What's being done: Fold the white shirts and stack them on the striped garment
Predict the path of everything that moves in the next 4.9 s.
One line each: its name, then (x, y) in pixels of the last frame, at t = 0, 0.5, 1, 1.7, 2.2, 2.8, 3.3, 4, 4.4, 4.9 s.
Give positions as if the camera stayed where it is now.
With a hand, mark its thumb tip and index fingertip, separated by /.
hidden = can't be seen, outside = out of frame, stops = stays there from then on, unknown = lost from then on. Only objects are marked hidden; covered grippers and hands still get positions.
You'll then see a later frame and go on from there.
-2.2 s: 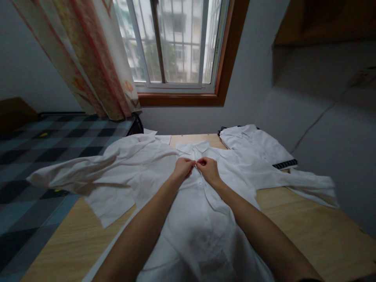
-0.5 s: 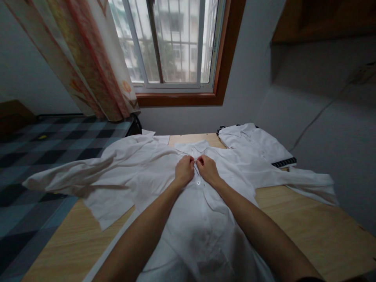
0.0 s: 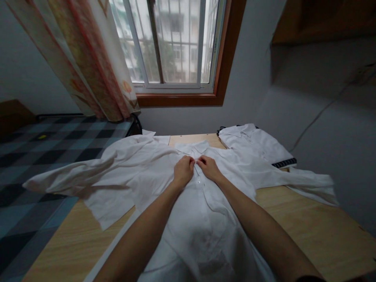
white long-sleeved button-up shirt: (200, 197) (201, 200) (205, 196) (204, 198) (208, 192) (213, 194) (203, 194) (203, 194) (206, 194) (208, 191)
left hand: (193, 161)/(194, 163) (193, 163)/(192, 164) (194, 159)/(194, 157) (201, 186)/(193, 166) (205, 176)/(195, 158) (207, 233)/(202, 216) (195, 238)/(191, 236) outside (195, 193)/(197, 190) (203, 175)/(203, 173)
right hand: (197, 161)/(197, 164) (207, 176)/(206, 173) (228, 188)/(225, 176) (264, 156)/(263, 154) (244, 150)/(243, 143) (246, 231)/(245, 229) outside (197, 185)/(196, 176) (209, 174)/(207, 176) (213, 170)/(213, 171)

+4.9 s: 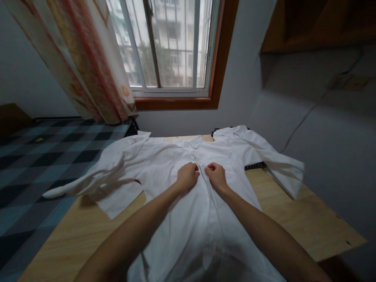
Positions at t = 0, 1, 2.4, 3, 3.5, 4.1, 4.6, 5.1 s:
white long-sleeved button-up shirt: (202, 188) (199, 188) (200, 187) (200, 188) (200, 188) (198, 188) (197, 178) (194, 173)
left hand: (198, 173)/(197, 171) (197, 172)/(196, 176) (197, 173)/(197, 175) (196, 171)/(198, 176) (193, 172)/(193, 171) (145, 146)/(134, 141) (126, 121)/(124, 128) (160, 158)/(160, 153)
right hand: (206, 168)/(206, 170) (201, 170)/(200, 172) (199, 172)/(199, 173) (198, 171)/(199, 173) (206, 167)/(205, 165) (245, 151)/(253, 142) (252, 135)/(252, 135) (234, 153)/(236, 146)

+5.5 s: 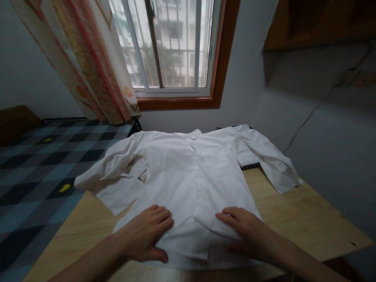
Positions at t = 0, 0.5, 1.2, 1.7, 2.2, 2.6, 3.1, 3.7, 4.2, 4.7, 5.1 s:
left hand: (172, 262)/(168, 235) (142, 215)/(140, 217) (139, 226)/(165, 210) (169, 234)/(162, 247) unknown
right hand: (233, 252)/(217, 219) (275, 234)/(277, 236) (292, 274)/(276, 252) (257, 240)/(249, 243) outside/(242, 281) (205, 210)/(200, 195) (208, 182)/(206, 181) (200, 180)/(201, 179) (202, 175)/(201, 178) (203, 178)/(200, 179) (202, 179)/(200, 181)

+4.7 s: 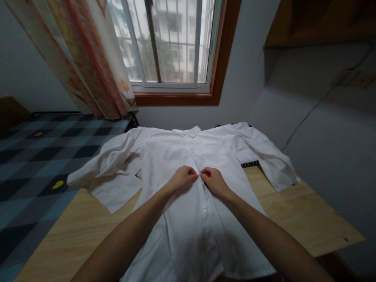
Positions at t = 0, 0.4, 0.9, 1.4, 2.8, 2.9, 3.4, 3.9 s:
white long-sleeved button-up shirt: (199, 174) (199, 174) (198, 174) (198, 175) (199, 174) (199, 172) (197, 164) (197, 168)
left hand: (197, 176)/(195, 181) (195, 177)/(194, 183) (197, 178)/(197, 184) (196, 178)/(198, 182) (196, 181)/(197, 170) (194, 181)/(196, 169) (192, 173)/(194, 161) (203, 212)/(201, 202)
right hand: (201, 175)/(199, 177) (200, 177)/(198, 178) (201, 179)/(199, 177) (200, 179)/(199, 179) (209, 176)/(211, 165) (207, 176)/(210, 164) (206, 166)/(207, 158) (203, 201)/(198, 191)

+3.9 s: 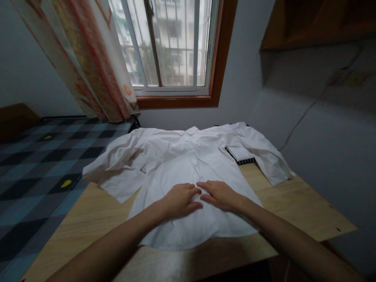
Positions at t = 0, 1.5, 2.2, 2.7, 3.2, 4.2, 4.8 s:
left hand: (201, 205)/(199, 196) (200, 216)/(193, 222) (184, 164)/(184, 169) (188, 172)/(187, 174) (205, 192)/(204, 191) (201, 190)/(201, 194) (201, 190)/(201, 195)
right hand: (201, 195)/(197, 186) (253, 198)/(250, 203) (192, 204)/(195, 195) (203, 190)/(203, 190) (209, 185)/(212, 188) (208, 187)/(204, 189) (207, 188)/(206, 188)

